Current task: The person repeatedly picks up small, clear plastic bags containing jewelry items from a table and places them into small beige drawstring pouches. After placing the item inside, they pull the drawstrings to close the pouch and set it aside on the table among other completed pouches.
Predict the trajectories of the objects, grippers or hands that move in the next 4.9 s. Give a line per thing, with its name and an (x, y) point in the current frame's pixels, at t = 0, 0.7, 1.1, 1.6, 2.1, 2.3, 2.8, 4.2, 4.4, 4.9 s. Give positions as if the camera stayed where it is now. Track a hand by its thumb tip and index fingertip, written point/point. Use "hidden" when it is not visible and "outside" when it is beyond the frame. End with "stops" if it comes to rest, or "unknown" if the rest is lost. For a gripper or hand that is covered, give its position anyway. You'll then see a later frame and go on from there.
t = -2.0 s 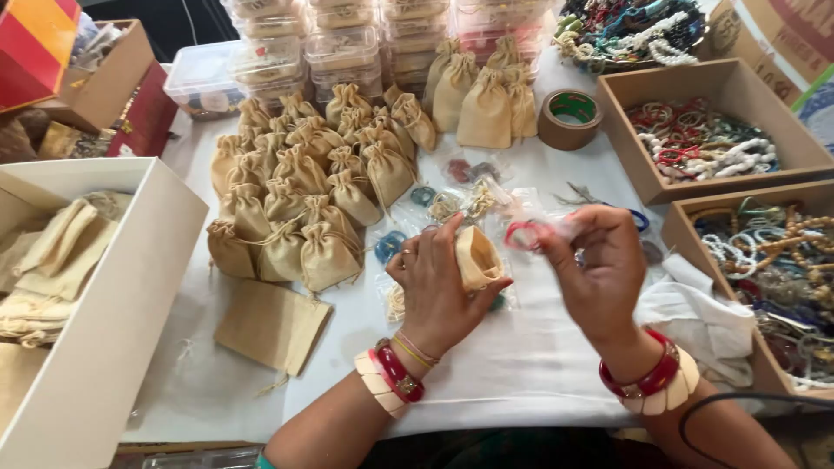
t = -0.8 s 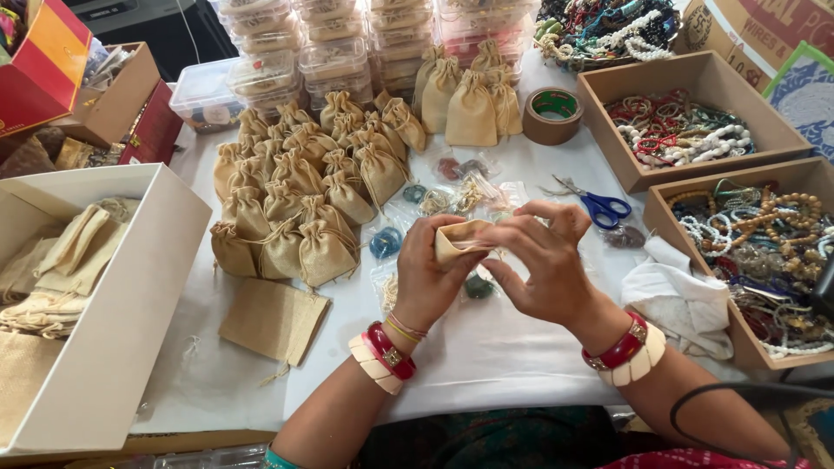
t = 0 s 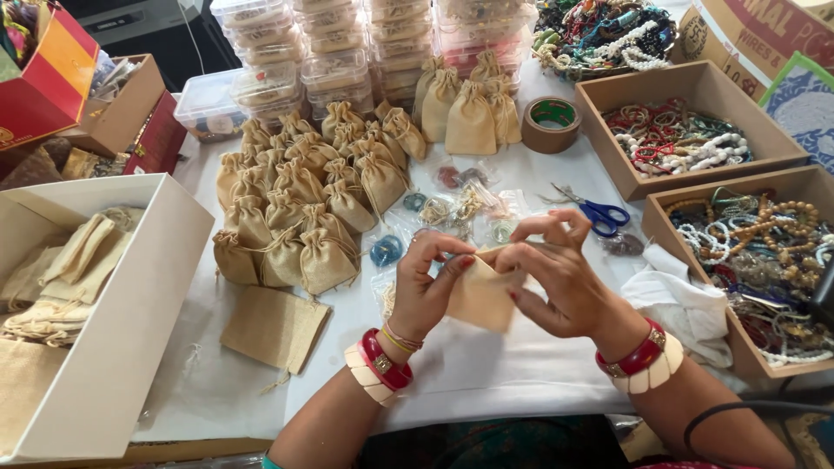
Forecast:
beige drawstring pouch: (482, 292) (454, 287) (471, 253) (465, 252) (421, 250) (412, 265) (430, 211) (492, 70) (500, 75) (486, 97)
left hand: (467, 257)/(467, 250) (453, 257)/(452, 250) (451, 256)/(450, 239) (410, 219)/(394, 225) (469, 272)/(436, 195) (471, 260)/(458, 228) (423, 219)/(411, 214) (428, 223)/(423, 221) (426, 221)/(422, 219) (436, 222)/(429, 225)
right hand: (509, 284)/(503, 268) (483, 271)/(476, 268) (507, 256)/(505, 240) (573, 191)/(567, 190) (530, 221)/(521, 223) (519, 235)/(504, 227) (542, 138)/(540, 130) (556, 47)/(555, 44) (561, 56)/(560, 52) (552, 66)/(573, 31)

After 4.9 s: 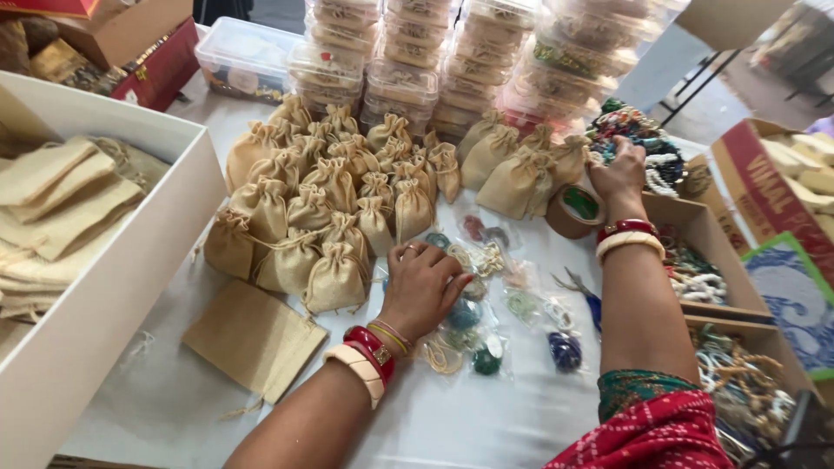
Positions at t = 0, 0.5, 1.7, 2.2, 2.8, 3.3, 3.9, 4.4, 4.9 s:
brown tape roll: (575, 211) (575, 211) (575, 211) (551, 201) (662, 257) (693, 264) stops
beige drawstring pouch: (254, 339) (254, 339) (254, 339) (254, 339) (254, 339) (254, 339) (226, 345) (412, 274) (444, 285)
left hand: (470, 276)/(458, 276) outside (464, 325)/(466, 298) (422, 300)/(415, 265) (411, 289)/(412, 270) (407, 285)/(403, 270) (442, 302)/(437, 291) (432, 299)/(433, 288) (470, 310)/(444, 304)
right hand: (589, 159)/(616, 137) (627, 173)/(639, 146) outside (536, 228)/(549, 205) (653, 248)/(677, 241) (445, 266)/(447, 260) (278, 373)/(275, 366) (465, 277)/(459, 268) (452, 299)/(451, 295)

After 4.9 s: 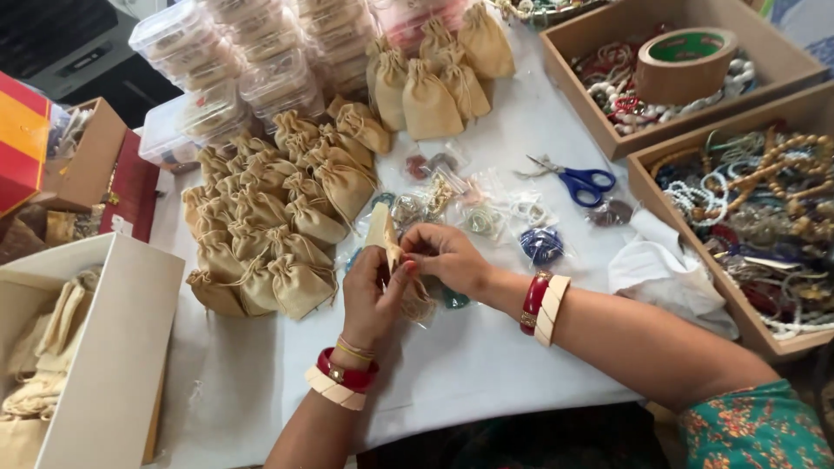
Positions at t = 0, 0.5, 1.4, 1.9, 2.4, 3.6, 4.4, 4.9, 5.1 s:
beige drawstring pouch: (388, 250) (398, 256) (415, 277) (391, 281) (424, 275) (424, 281) (425, 276) (443, 251) (455, 240)
clear bag of white beads: (528, 210) (528, 210) (528, 210) (538, 200) (515, 167) hidden hidden hidden hidden
left hand: (412, 264)/(392, 268) (399, 263)/(387, 273) (437, 278)/(406, 235) (439, 294)/(381, 236) (464, 300)/(397, 235) (446, 287)/(390, 238) (373, 258)/(388, 250) (397, 253)/(397, 250) (377, 245)/(384, 249)
right hand: (408, 256)/(406, 253) (413, 289)/(396, 233) (433, 262)/(418, 242) (535, 206)/(532, 182) (525, 194)/(538, 189) (430, 296)/(424, 279) (443, 280)/(433, 240) (472, 213)/(472, 203) (501, 178)/(505, 176)

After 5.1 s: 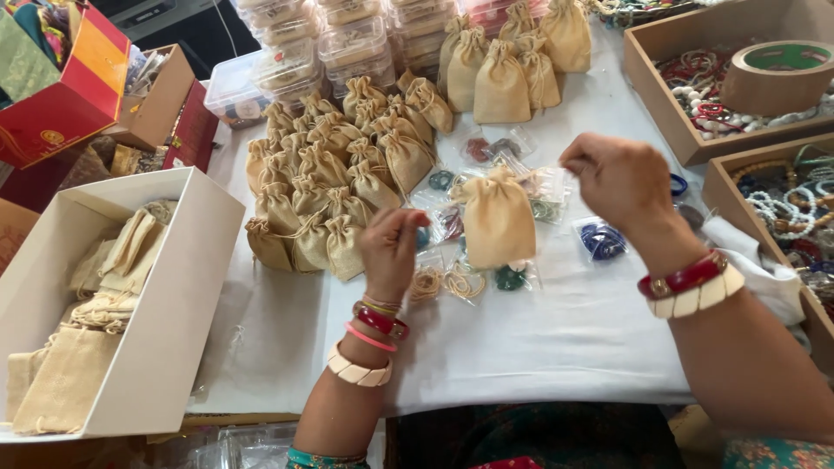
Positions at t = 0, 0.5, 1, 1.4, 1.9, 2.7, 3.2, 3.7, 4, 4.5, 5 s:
beige drawstring pouch: (496, 221) (492, 221) (497, 211) (582, 65) (597, 50) stops
stack of flat beige pouches: hidden hidden hidden hidden hidden hidden hidden (124, 216) (42, 157) (334, 309) (319, 313)
left hand: (423, 215)/(428, 220) (468, 236)/(436, 182) (488, 259)/(463, 207) (457, 239)/(424, 195) (446, 232)/(423, 193) (264, 209)/(232, 204) (112, 226)/(49, 215) (107, 235)/(88, 227) (41, 176)/(31, 189) (315, 307)/(304, 302) (387, 407)/(356, 373)
right hand: (560, 162)/(564, 161) (528, 200)/(524, 199) (513, 199)/(509, 177) (607, 41)/(608, 33) (599, 32)/outside (463, 293)/(440, 274) (473, 277)/(457, 262) (481, 279)/(467, 263) (482, 269)/(473, 262) (478, 266)/(473, 263) (470, 269)/(468, 267)

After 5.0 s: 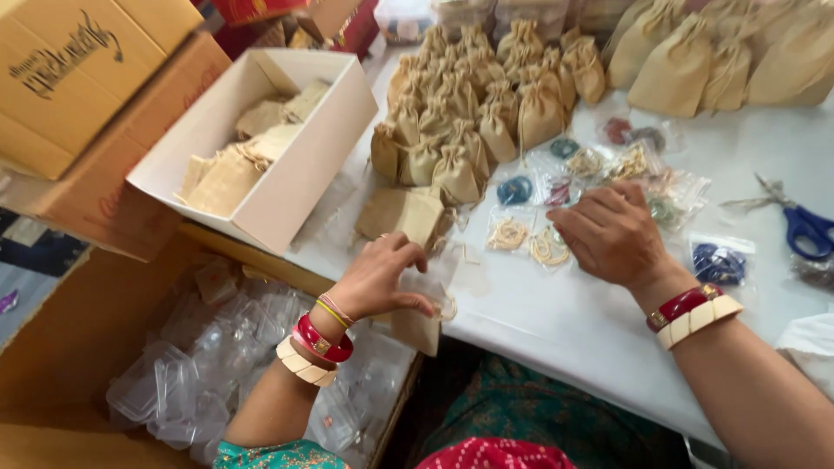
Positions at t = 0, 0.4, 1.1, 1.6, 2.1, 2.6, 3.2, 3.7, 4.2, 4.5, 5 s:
small beige drawstring pouch: (417, 326) (456, 251) (603, 195) (605, 190) (605, 189) (606, 188) (603, 188) (598, 187) (598, 189) (581, 190) (574, 218)
clear bag of pale pink beads: (669, 184) (669, 184) (669, 184) (669, 184) (669, 184) (676, 186) (670, 188) (637, 178) (614, 181) hidden hidden
left hand: (430, 305)/(416, 268) (453, 241)/(430, 236) (598, 184)/(600, 187) (618, 236)/(609, 149) (593, 217)/(604, 154) (597, 216)/(605, 154) (596, 216)/(604, 153) (600, 220)/(606, 157) (610, 225)/(612, 157) (604, 218)/(611, 150) (573, 209)/(611, 210)
right hand: (555, 221)/(554, 218) (551, 228)/(548, 221) (601, 196)/(607, 196) (634, 182)/(622, 174) (686, 195)/(724, 180) (674, 199)/(708, 179) (689, 187)/(698, 181) (663, 172)/(657, 165) (612, 194)/(619, 191) (594, 223)/(585, 202) (607, 218)/(605, 203)

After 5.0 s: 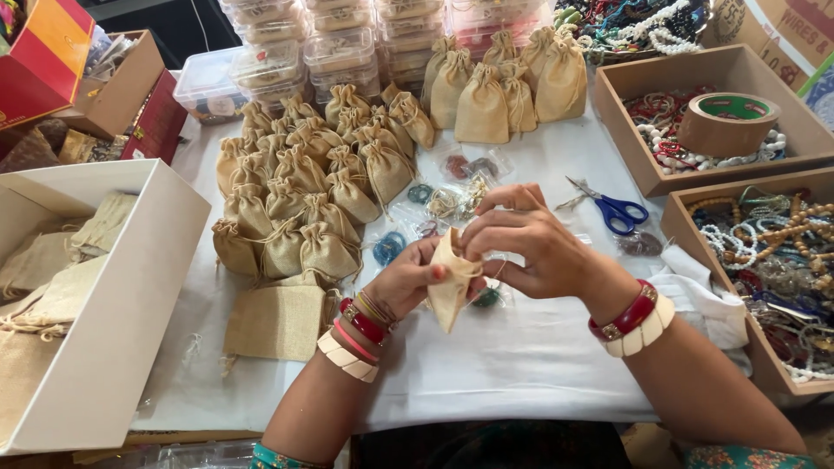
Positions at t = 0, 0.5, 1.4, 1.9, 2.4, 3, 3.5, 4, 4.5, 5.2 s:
small beige drawstring pouch: (450, 279) (451, 273) (452, 263) (465, 243) (469, 250) (460, 250) (461, 247) (450, 230) (480, 231) (466, 239)
left hand: (446, 271)/(476, 256) (452, 257)/(465, 244) (456, 240)/(457, 220) (450, 234)/(449, 210) (443, 228)/(449, 215) (444, 229)/(453, 220) (450, 230)/(456, 222) (423, 213)/(430, 208) (446, 232)/(446, 228) (480, 271)/(450, 195)
right hand: (478, 272)/(472, 259) (481, 274)/(468, 253) (485, 258)/(466, 217) (485, 226)/(491, 223) (467, 242)/(465, 220) (456, 284)/(466, 257) (469, 254)/(472, 240) (484, 237)/(480, 201) (507, 203)/(507, 198) (504, 199)/(498, 201)

